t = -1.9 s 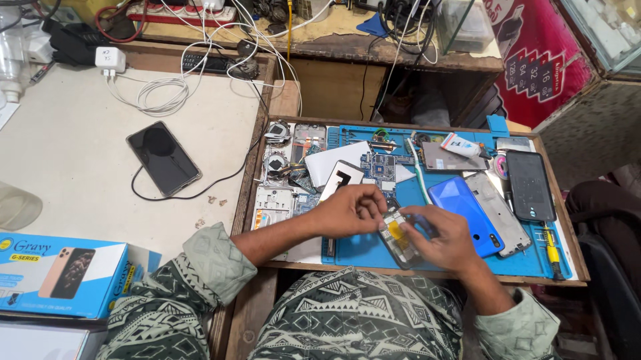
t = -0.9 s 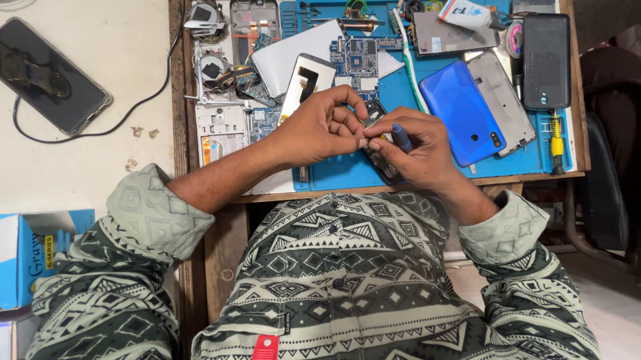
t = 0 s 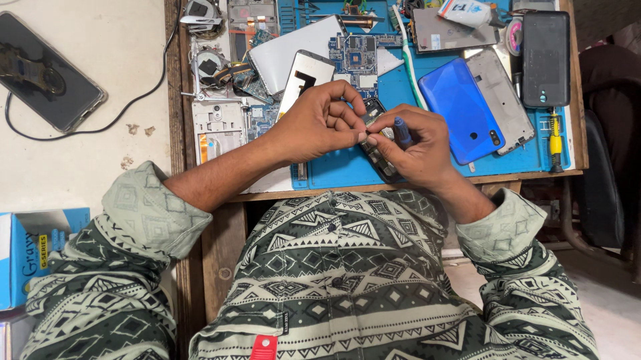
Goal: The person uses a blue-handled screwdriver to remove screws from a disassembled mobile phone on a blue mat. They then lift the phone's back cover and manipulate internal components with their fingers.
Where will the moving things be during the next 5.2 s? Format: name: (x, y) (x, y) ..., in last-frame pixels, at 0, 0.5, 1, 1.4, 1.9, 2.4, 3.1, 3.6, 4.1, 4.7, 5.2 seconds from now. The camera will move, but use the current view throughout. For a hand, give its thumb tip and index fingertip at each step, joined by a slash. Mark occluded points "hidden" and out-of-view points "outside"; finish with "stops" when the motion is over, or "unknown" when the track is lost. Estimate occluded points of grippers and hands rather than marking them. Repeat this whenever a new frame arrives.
blue-handled screwdriver: (402, 132) (398, 146) (383, 162) (405, 139) (401, 138) (403, 137) (397, 149) (407, 142) (416, 126) (411, 119) (414, 134)
left hand: (360, 137)/(358, 114) (365, 133)/(365, 133) (364, 136)/(363, 136) (363, 130)/(365, 132) (365, 130)/(366, 132) (364, 130)/(366, 133) (366, 132)/(366, 134) (363, 128)/(366, 128) (367, 129)/(368, 118) (362, 134)/(366, 121) (365, 153)/(374, 137)
right hand: (371, 138)/(373, 128) (377, 134)/(379, 130) (382, 152)/(371, 136) (385, 127)/(385, 119) (374, 133)/(378, 122) (373, 133)/(377, 123) (377, 134)/(377, 131) (376, 133)/(382, 122) (377, 135)/(383, 128) (378, 127)/(382, 120) (385, 134)/(386, 126)

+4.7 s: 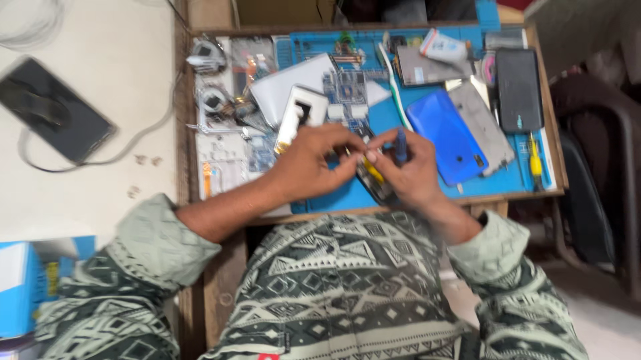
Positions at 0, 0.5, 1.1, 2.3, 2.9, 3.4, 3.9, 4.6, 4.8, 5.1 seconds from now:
opened phone chassis with yellow tape: (376, 170) (376, 170) (376, 170) (376, 170) (390, 169) (391, 177) stops
blue-handled screwdriver: (401, 147) (404, 160) (407, 157) (409, 158) (401, 148) (377, 145) (384, 141) (373, 151) (373, 153) (374, 164)
left hand: (357, 160)/(361, 149) (360, 178)/(368, 163) (367, 168)/(372, 166) (368, 167)/(368, 167) (349, 130)/(351, 121) (344, 156)/(342, 148) (343, 159)/(340, 144) (347, 163)/(347, 148) stops
right hand: (371, 154)/(375, 148) (378, 161)/(378, 153) (376, 167)/(376, 160) (376, 166)/(375, 158) (387, 155)/(389, 149) (371, 156)/(367, 146) (375, 147)/(375, 138) (370, 159)/(362, 147) (369, 157)/(359, 147) (382, 164)/(362, 153)

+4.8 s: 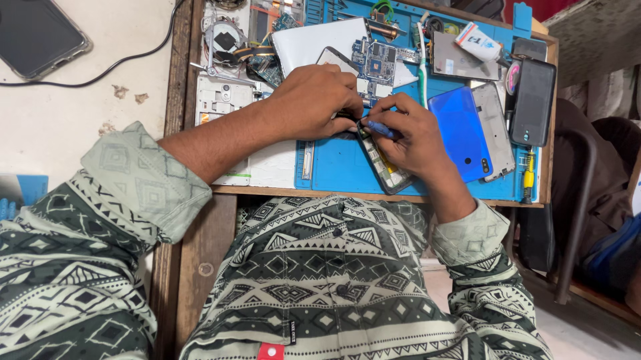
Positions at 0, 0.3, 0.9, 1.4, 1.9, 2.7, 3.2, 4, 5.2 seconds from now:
blue-handled screwdriver: (380, 128) (378, 140) (391, 130) (376, 144) (408, 125) (413, 130) (425, 120) (426, 149) (403, 165)
left hand: (351, 133)/(352, 118) (352, 132)/(352, 117) (351, 133)/(350, 117) (352, 134)/(351, 118) (373, 130)/(381, 109) (385, 138)/(401, 114) (381, 114)/(388, 99) (391, 114)/(391, 117) (389, 111)/(385, 124)
right hand: (373, 131)/(367, 119) (385, 142)/(368, 126) (373, 130)/(372, 117) (366, 130)/(369, 121) (390, 113)/(396, 102) (396, 115)/(405, 109) (398, 118)/(388, 105) (395, 124)/(411, 110) (397, 130)/(401, 123)

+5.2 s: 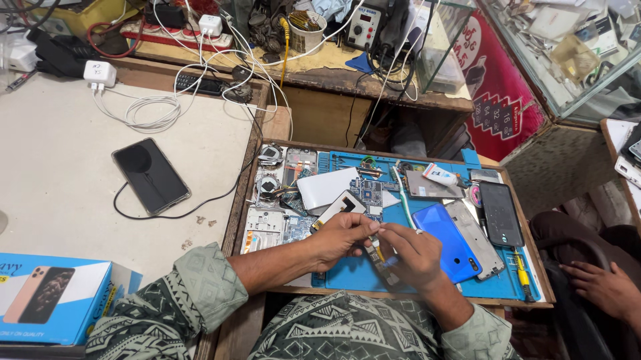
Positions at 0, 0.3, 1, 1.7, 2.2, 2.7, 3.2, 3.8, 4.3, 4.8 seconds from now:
blue-handled screwdriver: (392, 261) (393, 256) (410, 272) (387, 243) (385, 244) (376, 260) (399, 248) (385, 253) (370, 246) (372, 244)
left hand: (377, 224)/(377, 234) (374, 224)/(374, 233) (367, 258)/(365, 237) (361, 245)/(372, 218) (362, 246)/(374, 216) (361, 246)/(374, 216) (361, 247)/(375, 217) (359, 246)/(369, 222) (356, 244)/(372, 209) (361, 246)/(379, 205)
right hand: (383, 236)/(382, 230) (382, 234)/(382, 226) (395, 247)/(393, 241) (373, 238)/(374, 233) (379, 246)/(372, 238) (383, 253)/(368, 239) (390, 234)/(388, 228) (376, 245)/(375, 237) (372, 250)/(371, 235) (369, 246)/(376, 237)

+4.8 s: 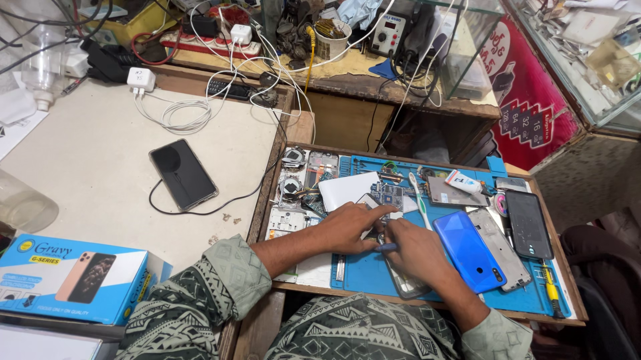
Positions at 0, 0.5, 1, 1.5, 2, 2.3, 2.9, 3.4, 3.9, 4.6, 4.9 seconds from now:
blue-handled screwdriver: (388, 247) (385, 250) (383, 251) (401, 237) (409, 234) (418, 232) (422, 247) (422, 245) (414, 250) (411, 248) (403, 238)
left hand: (376, 249)/(396, 209) (375, 245)/(395, 211) (376, 246)/(397, 211) (387, 242)/(394, 228) (385, 245)/(390, 237) (391, 235)/(389, 229) (393, 232)/(392, 233) (392, 228)/(393, 232) (391, 227)/(391, 232) (391, 228)/(390, 232) (383, 245)/(390, 213)
right hand: (385, 250)/(393, 241) (387, 253)/(392, 241) (387, 253)/(388, 240) (398, 245)/(398, 233) (396, 239)/(395, 245) (399, 233)/(398, 228) (400, 238)/(401, 225) (399, 234)/(401, 225) (398, 235)/(399, 224) stops

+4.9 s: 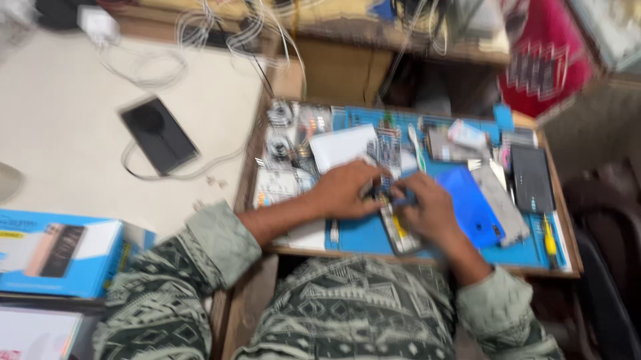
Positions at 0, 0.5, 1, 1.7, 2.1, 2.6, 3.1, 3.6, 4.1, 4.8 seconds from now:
opened phone chassis with yellow tape: (401, 224) (402, 230) (400, 225) (399, 224) (400, 225) (403, 229) (405, 236) (402, 239) (397, 239) (396, 238)
blue-handled screwdriver: (403, 200) (403, 206) (399, 201) (398, 199) (395, 201) (388, 201) (388, 210) (390, 208) (390, 209) (388, 214)
left hand: (381, 207)/(389, 173) (377, 218)/(393, 177) (374, 209)/(392, 170) (374, 210)/(393, 172) (375, 210)/(391, 172) (375, 211)/(395, 171) (377, 214)/(395, 180) (379, 208)/(391, 179) (376, 215)/(382, 202) (376, 214)/(383, 200)
right hand: (396, 197)/(395, 186) (391, 202)/(391, 195) (392, 203)/(386, 195) (403, 204)/(388, 192) (397, 206)/(390, 196) (395, 208)/(385, 196) (395, 217)/(387, 205) (398, 215)/(395, 203) (400, 216)/(396, 204) (397, 221)/(398, 210)

